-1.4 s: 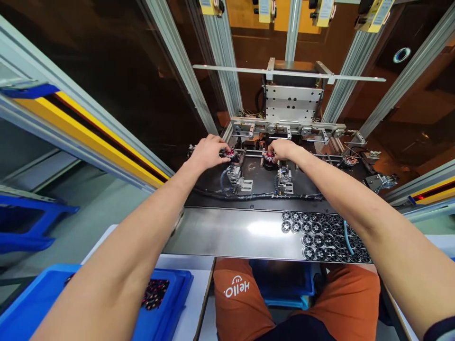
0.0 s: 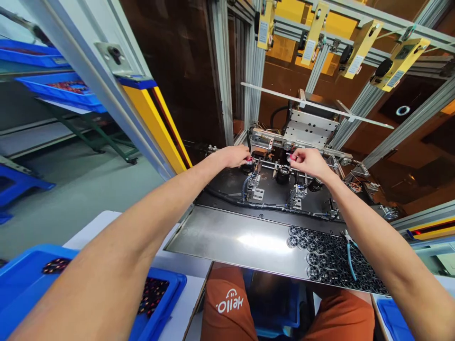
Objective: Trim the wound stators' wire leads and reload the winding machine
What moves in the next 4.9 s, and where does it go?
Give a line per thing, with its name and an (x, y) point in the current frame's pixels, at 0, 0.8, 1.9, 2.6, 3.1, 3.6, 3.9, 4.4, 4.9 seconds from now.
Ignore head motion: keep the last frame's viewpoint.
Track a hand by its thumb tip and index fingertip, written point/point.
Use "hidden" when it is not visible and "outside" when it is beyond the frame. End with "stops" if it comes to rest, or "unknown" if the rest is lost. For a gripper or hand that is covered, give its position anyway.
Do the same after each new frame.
red-wound stator: (249, 159) (248, 159) (245, 258) stops
red-wound stator: (292, 158) (368, 263) (259, 261) stops
copper-wound stator: (319, 179) (319, 179) (319, 179) (322, 179) (311, 178) (309, 177) (310, 177) (314, 178) (337, 180)
copper-wound stator: (355, 187) (355, 187) (355, 187) (348, 186) (342, 185) (343, 186) (344, 186) (347, 185) (367, 179)
left hand: (249, 166)/(247, 161) (251, 164)/(246, 160) (245, 273)/(244, 262) (328, 186)/(323, 176) (313, 184)/(309, 176) (309, 183)/(307, 177) (311, 181)/(308, 178) (314, 182)/(311, 178) (342, 186)/(334, 183)
right hand: (287, 163)/(291, 164) (365, 272)/(366, 268) (261, 277)/(259, 266) (347, 190)/(353, 185) (342, 187)/(346, 185) (345, 191)/(347, 187) (343, 191)/(348, 187) (345, 191)/(348, 188) (366, 184)/(366, 181)

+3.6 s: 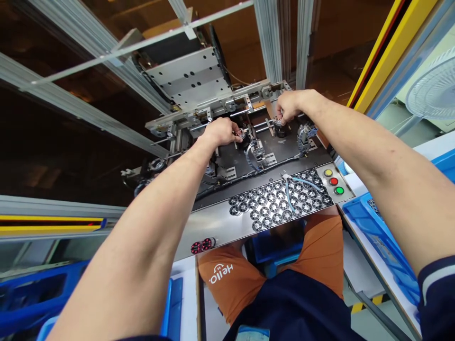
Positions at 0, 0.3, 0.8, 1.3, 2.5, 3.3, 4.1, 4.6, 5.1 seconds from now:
copper-wound stator: (241, 134) (241, 134) (242, 133) (208, 134) (197, 229) (196, 234) stops
copper-wound stator: (279, 120) (280, 120) (280, 118) (275, 100) (208, 226) hidden hidden (206, 232) (206, 232)
black unwound stator core: hidden hidden hidden hidden hidden (244, 213) (232, 222) (196, 269) (267, 99)
black unwound stator core: hidden hidden hidden hidden hidden (229, 216) (222, 221) (237, 218) (242, 216)
left hand: (241, 141)/(238, 135) (240, 138)/(239, 136) (242, 138)/(239, 135) (211, 139)/(208, 140) (194, 234)/(200, 225) (233, 216)/(234, 218) (224, 225)/(228, 217) (240, 218)/(239, 211) (242, 217)/(240, 211)
right hand: (283, 125)/(283, 119) (282, 126)/(284, 119) (281, 126)/(283, 119) (277, 107)/(278, 103) (211, 229)/(211, 230) (240, 214)/(243, 211) (230, 231)/(225, 225) (173, 295)/(206, 252) (261, 110)/(265, 100)

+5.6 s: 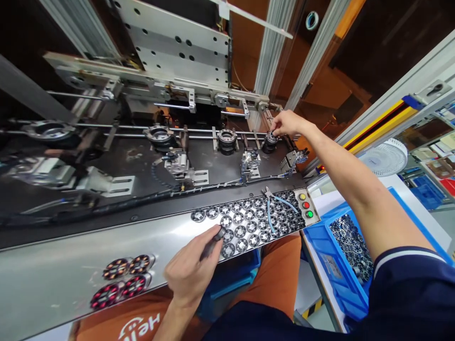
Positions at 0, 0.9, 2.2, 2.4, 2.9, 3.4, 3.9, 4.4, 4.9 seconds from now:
black unwound stator core: (220, 233) (217, 233) (222, 116) (227, 131) (228, 132) (229, 133) (222, 138) stops
black unwound stator core: hidden hidden hidden hidden hidden hidden hidden (214, 216) (103, 326)
black unwound stator core: hidden hidden hidden hidden hidden hidden hidden (204, 224) (212, 234)
right hand: (273, 138)/(273, 133) (276, 139)/(271, 137) (219, 127)/(221, 115) (231, 133)/(227, 127) (232, 132)/(228, 128) (232, 134)/(231, 132) (209, 189)/(206, 182) (214, 223)/(206, 213) outside/(91, 294)

